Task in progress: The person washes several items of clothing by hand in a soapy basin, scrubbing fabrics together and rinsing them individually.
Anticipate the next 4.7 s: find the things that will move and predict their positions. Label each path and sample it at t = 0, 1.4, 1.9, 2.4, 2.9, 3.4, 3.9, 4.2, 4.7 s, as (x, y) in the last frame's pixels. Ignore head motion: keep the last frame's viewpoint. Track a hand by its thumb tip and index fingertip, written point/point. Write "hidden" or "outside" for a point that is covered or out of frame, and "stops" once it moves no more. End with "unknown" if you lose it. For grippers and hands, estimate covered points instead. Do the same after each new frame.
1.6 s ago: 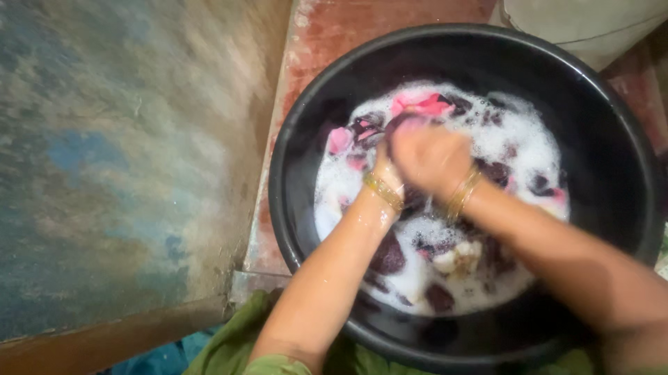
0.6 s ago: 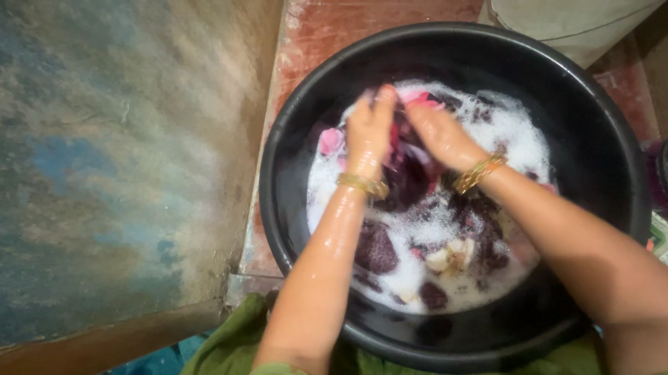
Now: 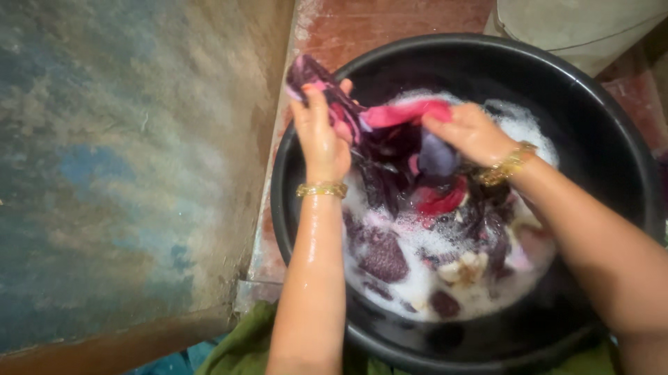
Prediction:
dark purple and pink floral garment: (395, 146) (426, 162) (413, 174) (418, 177) (415, 184) (416, 169) (413, 164) (375, 171) (410, 173)
left hand: (311, 87)/(314, 75) (420, 129)/(433, 136) (407, 134)/(411, 140) (394, 229)/(381, 189) (408, 199)/(395, 179) (361, 87)/(366, 107) (409, 100)/(392, 128) (257, 87)/(283, 108) (331, 76)/(338, 73)
right hand: (428, 126)/(420, 137) (422, 115)/(421, 132) (410, 135)/(422, 135) (422, 229)/(421, 225) (403, 175)/(405, 170) (421, 133)/(421, 131) (411, 148)/(416, 165) (411, 200)/(420, 195) (454, 135)/(447, 103)

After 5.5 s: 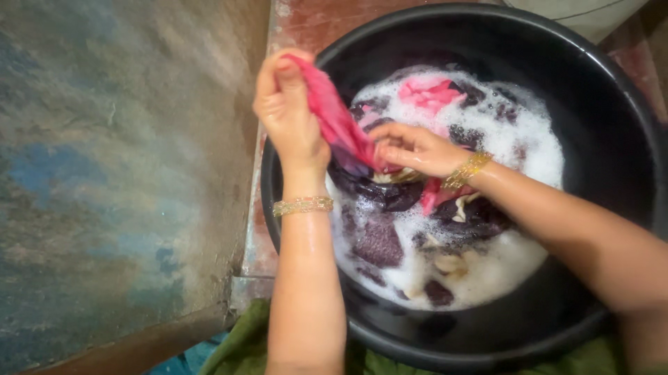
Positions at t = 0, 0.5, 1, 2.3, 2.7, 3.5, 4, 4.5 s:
dark purple and pink floral garment: (365, 156) (374, 161) (377, 156) (397, 143) (401, 140) (399, 138) (412, 181) (407, 154)
left hand: (280, 63)/(299, 62) (258, 79)/(280, 72) (336, 77)/(345, 74) (365, 100)/(382, 112) (392, 110)/(407, 119) (389, 111)/(403, 124) (396, 206)/(389, 165) (381, 202)/(378, 193)
right hand: (383, 157)/(374, 147) (406, 132)/(405, 136) (376, 183)/(381, 180) (384, 148)/(384, 141) (386, 141)/(394, 156) (392, 122)/(399, 124) (437, 219)/(403, 193) (422, 207)/(415, 192)

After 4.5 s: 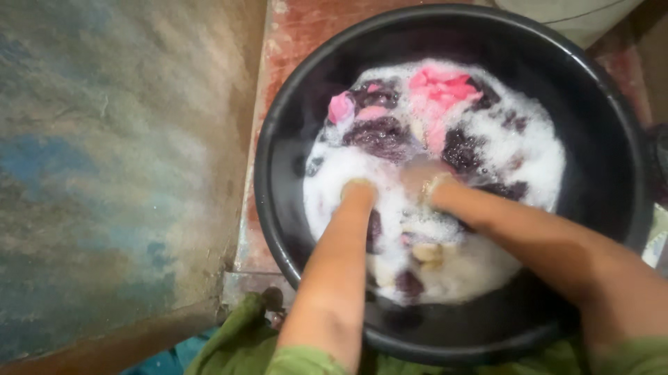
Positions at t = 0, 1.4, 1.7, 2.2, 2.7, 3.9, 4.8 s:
dark purple and pink floral garment: (402, 151) (401, 148) (413, 169) (367, 140) (391, 179) (390, 175) (396, 167)
left hand: (374, 198)/(371, 189) (384, 203)/(382, 188) (383, 159)/(386, 146) (272, 30)/outside (360, 228)/(365, 179) (365, 181)/(366, 161) (397, 111)/(403, 100)
right hand: (414, 204)/(408, 188) (415, 194)/(399, 176) (406, 173)/(390, 142) (403, 144)/(401, 140) (421, 213)/(394, 189) (399, 183)/(397, 178) (389, 129)/(408, 119)

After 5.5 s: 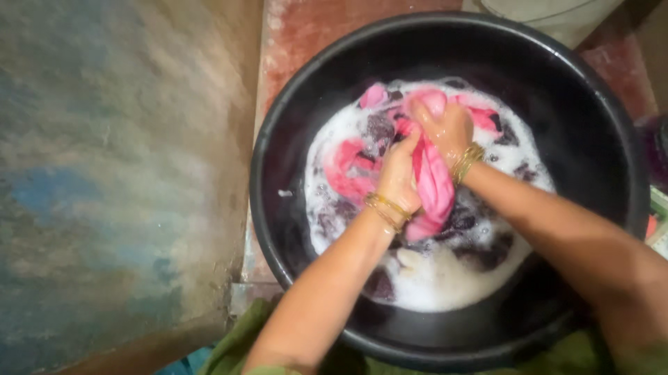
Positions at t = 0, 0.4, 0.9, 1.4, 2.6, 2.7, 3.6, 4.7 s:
dark purple and pink floral garment: (428, 177) (420, 178) (417, 174) (414, 165) (407, 159) (402, 187) (387, 170) (379, 154)
left hand: (408, 132)/(423, 136) (404, 131)/(420, 135) (402, 121)/(423, 132) (400, 106)/(420, 113) (372, 191)/(367, 179) (371, 168)/(368, 161) (279, 122)/(271, 107) (295, 83)/(306, 79)
right hand: (407, 112)/(410, 129) (397, 118)/(414, 147) (404, 106)/(409, 130) (405, 109)/(407, 115) (412, 213)/(398, 203) (413, 192)/(400, 182) (403, 150)/(415, 162) (418, 155)/(410, 142)

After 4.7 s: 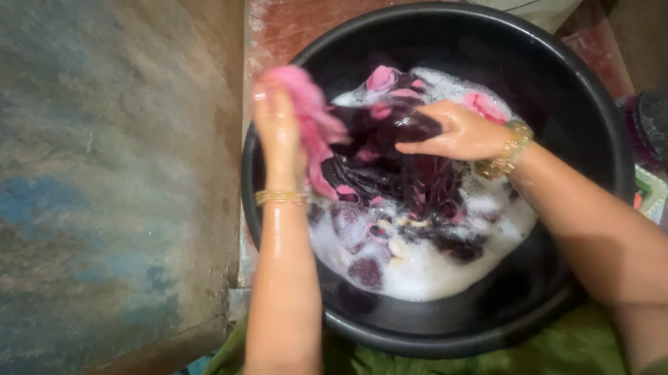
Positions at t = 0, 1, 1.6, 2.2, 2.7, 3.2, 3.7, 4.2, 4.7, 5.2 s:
dark purple and pink floral garment: (365, 151) (388, 158) (388, 145) (385, 176) (389, 162) (358, 155) (395, 167) (361, 147) (379, 168) (378, 150)
left hand: (277, 82)/(288, 78) (387, 133)/(405, 133) (369, 124)/(382, 135) (367, 198)/(358, 201) (368, 189)/(365, 192) (283, 96)/(278, 66) (382, 109)/(386, 117) (250, 78)/(274, 81) (377, 133)/(401, 136) (361, 124)/(381, 127)
right hand: (404, 151)/(395, 139) (384, 129)/(391, 135) (363, 158)/(372, 154) (429, 209)/(435, 198) (408, 197)/(406, 190) (405, 180)/(408, 172) (391, 136)/(385, 122) (399, 151)/(397, 140) (378, 112)/(382, 127) (374, 141)/(375, 151)

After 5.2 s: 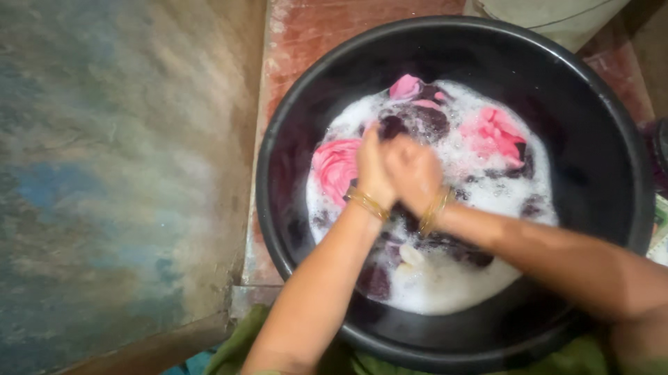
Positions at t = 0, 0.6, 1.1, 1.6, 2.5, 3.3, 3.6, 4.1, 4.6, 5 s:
dark purple and pink floral garment: (395, 156) (407, 186) (407, 162) (420, 173) (426, 141) (382, 157) (399, 159) (400, 190) (392, 166) (410, 194)
left hand: (379, 129)/(398, 133) (389, 180)/(376, 169) (383, 200)/(368, 166) (405, 144)/(398, 142) (409, 117)/(418, 113) (378, 124)/(395, 139) (390, 124)/(407, 130) (397, 161)/(384, 176) (378, 213)/(370, 204) (397, 210)/(392, 197)
right hand: (392, 147)/(391, 157) (430, 188)/(415, 178) (425, 229)/(427, 226) (406, 139)/(407, 129) (428, 80)/(422, 83) (365, 165)/(382, 174) (396, 117)/(400, 137) (407, 160)/(402, 155) (400, 232)/(393, 226) (395, 190)/(395, 186)

